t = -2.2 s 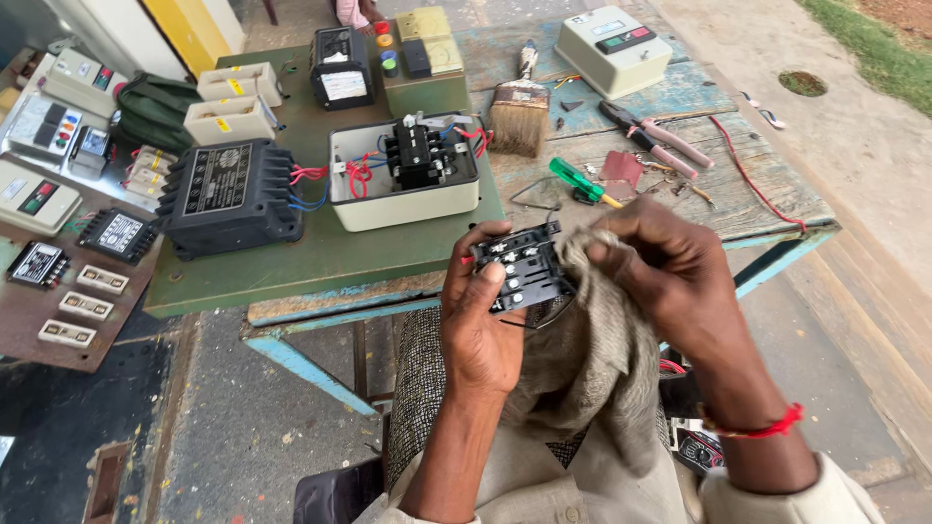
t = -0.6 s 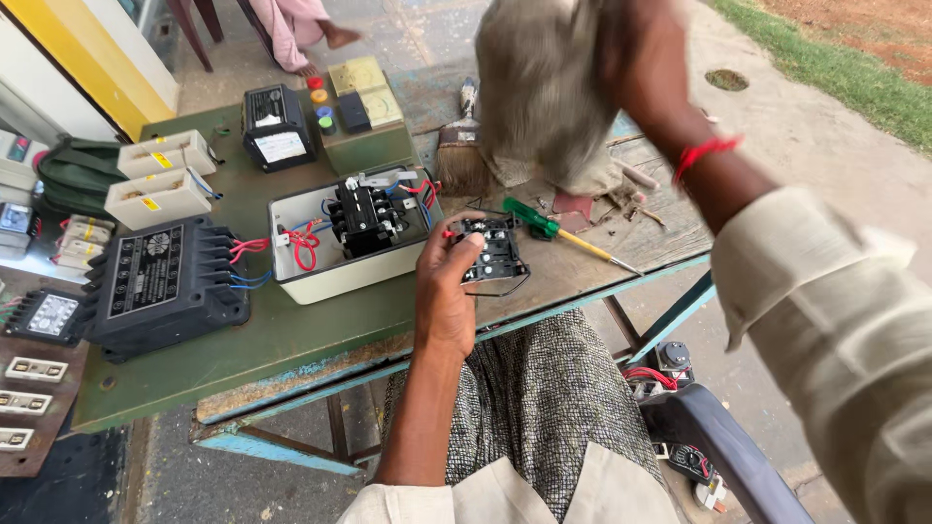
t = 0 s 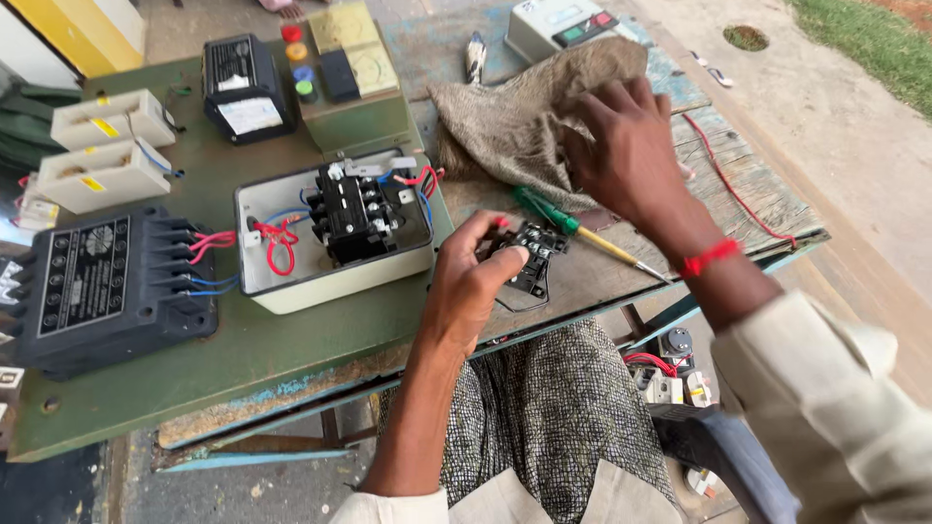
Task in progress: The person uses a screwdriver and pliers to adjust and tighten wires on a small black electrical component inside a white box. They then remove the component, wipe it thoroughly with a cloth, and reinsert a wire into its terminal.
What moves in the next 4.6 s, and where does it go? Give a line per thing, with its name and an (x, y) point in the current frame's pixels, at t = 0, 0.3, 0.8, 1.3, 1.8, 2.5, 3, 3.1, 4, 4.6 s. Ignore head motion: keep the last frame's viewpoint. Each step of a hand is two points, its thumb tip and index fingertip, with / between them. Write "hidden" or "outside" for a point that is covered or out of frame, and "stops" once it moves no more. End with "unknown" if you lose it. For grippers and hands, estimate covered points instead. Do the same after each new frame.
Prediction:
brown cloth rag: (524, 124) (552, 127) stops
green screwdriver handle: (546, 211) (539, 200) (645, 103) (768, 137) (691, 273) (679, 308) (688, 321) (693, 327) (878, 274) (606, 383)
yellow-sleeved screwdriver shaft: (619, 255) (649, 246) (706, 230) (687, 219) (676, 325) hidden hidden hidden (644, 392) (514, 430)
left hand: (522, 255)/(519, 236) (526, 267)/(522, 233) (506, 261)/(539, 247) (520, 246)/(563, 204) (660, 322)/(647, 323) (679, 350)/(675, 371) (681, 355)/(679, 379) (684, 358)/(679, 378) (619, 330)/(625, 343) (389, 312)/(470, 355)
right hand: (567, 148)/(565, 129) (542, 223)/(556, 203) (636, 121)/(646, 113) (766, 125)/(752, 127) (700, 245)/(689, 257) (705, 209)/(713, 271) (724, 210)/(725, 272) (734, 212)/(734, 275) outside/(888, 291) (658, 339)/(620, 361)

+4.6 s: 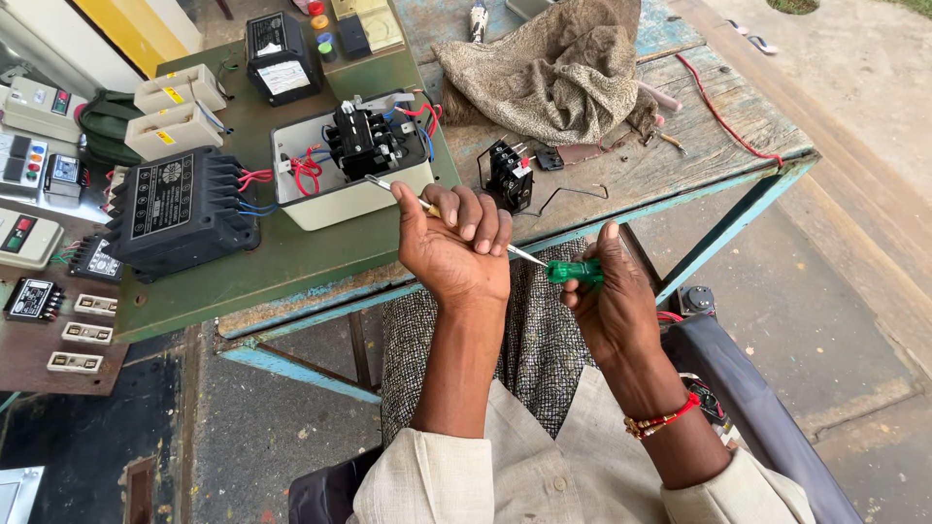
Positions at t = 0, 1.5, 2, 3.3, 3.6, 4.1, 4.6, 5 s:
green screwdriver handle: (578, 272) (628, 232) (640, 279) (631, 277) (614, 286) (605, 297) (632, 292) (588, 206)
yellow-sleeved screwdriver shaft: (454, 221) (579, 250) (585, 260) (580, 219) (564, 233) (559, 239) (595, 206) (552, 175)
left hand: (387, 187)/(449, 222) (563, 264)/(559, 261) (606, 278)/(602, 268) (521, 203)/(518, 146) (522, 199)/(515, 154) (516, 201)/(517, 159) (485, 195)/(479, 152) (486, 199)/(484, 154)
right hand: (620, 229)/(591, 255) (619, 237)/(622, 236) (612, 295)/(613, 270) (608, 276)/(598, 248) (596, 282)/(581, 250) (594, 286)/(573, 259) (625, 266)/(609, 235) (580, 216)/(573, 191)

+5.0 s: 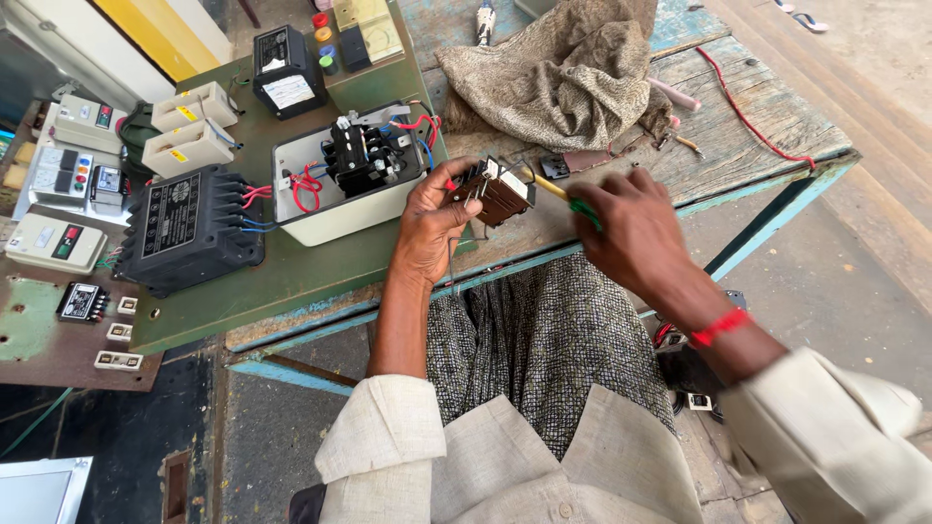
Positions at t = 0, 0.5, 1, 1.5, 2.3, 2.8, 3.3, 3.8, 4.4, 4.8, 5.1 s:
small black relay with attached wire: (494, 191) (537, 242) (510, 247) (460, 290) (492, 274) (490, 271) (497, 277) (511, 266) (534, 265) (560, 324) (589, 343)
yellow-sleeved screwdriver shaft: (546, 183) (499, 175) stops
left hand: (481, 208)/(478, 162) (518, 258)/(548, 212) (492, 308)/(451, 234) (461, 304)/(437, 207) (476, 348)/(438, 209) (483, 327)/(438, 222) (513, 326)/(457, 210) (513, 310)/(464, 231) (518, 311)/(504, 288) (526, 313)/(529, 299) (549, 318)/(564, 295)
right hand: (581, 222)/(574, 196) (581, 194)/(512, 205) (560, 242)/(524, 227) (525, 285)/(538, 226) (512, 328)/(535, 183) (512, 367)/(535, 169) (525, 327)/(509, 301) (528, 321)/(521, 290) (541, 314)/(547, 292) (555, 291)/(543, 256) (584, 291)/(566, 291)

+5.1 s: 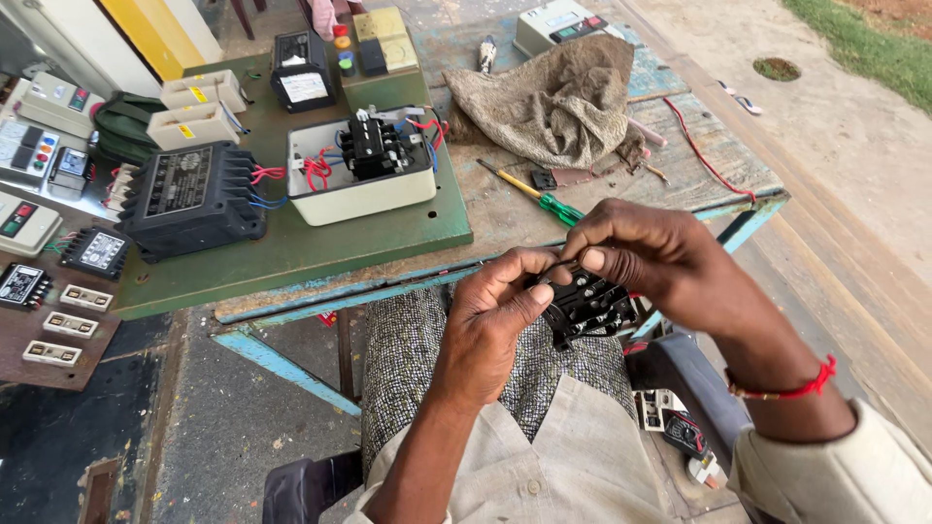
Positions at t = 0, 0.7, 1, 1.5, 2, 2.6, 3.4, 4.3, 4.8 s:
small black relay with attached wire: (590, 306) (597, 322) (579, 315) (569, 321) (562, 317) (560, 317) (559, 317) (555, 308) (558, 323)
left hand: (552, 291)/(565, 272) (565, 302)/(580, 287) (546, 282)/(562, 266) (531, 270)/(552, 263) (523, 267)/(543, 263) (525, 268)/(544, 263) (526, 268)/(546, 263) (530, 265)/(541, 263) (544, 274)/(546, 246)
right hand: (586, 264)/(570, 265) (595, 266)/(576, 269) (599, 260)/(582, 262) (607, 254)/(584, 260) (605, 275)/(595, 252) (623, 249)/(595, 249) (632, 237)/(605, 243) (597, 274)/(595, 266) (553, 296)/(545, 275)

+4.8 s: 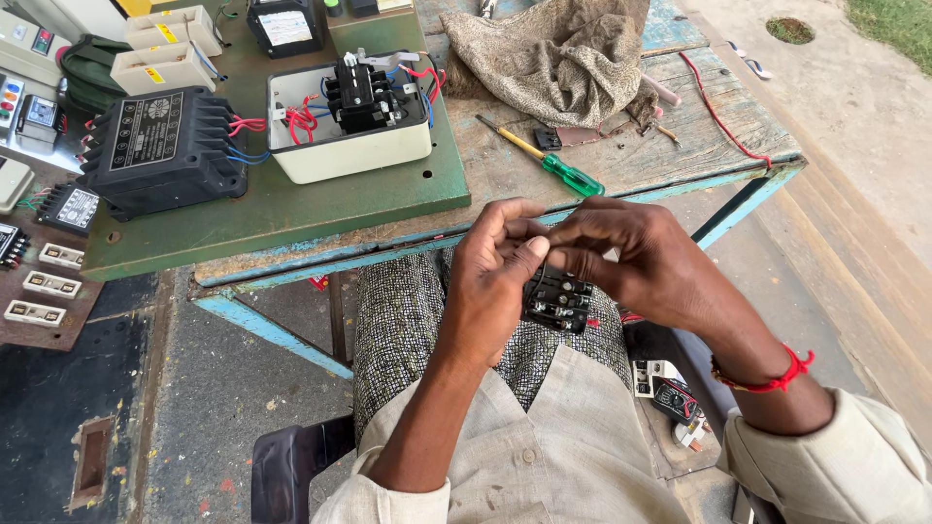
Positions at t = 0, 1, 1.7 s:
left hand: (545, 244)/(548, 214) (550, 263)/(555, 213) (555, 271)/(567, 218)
right hand: (554, 268)/(546, 245) (568, 261)/(563, 244) (571, 273)/(566, 247)

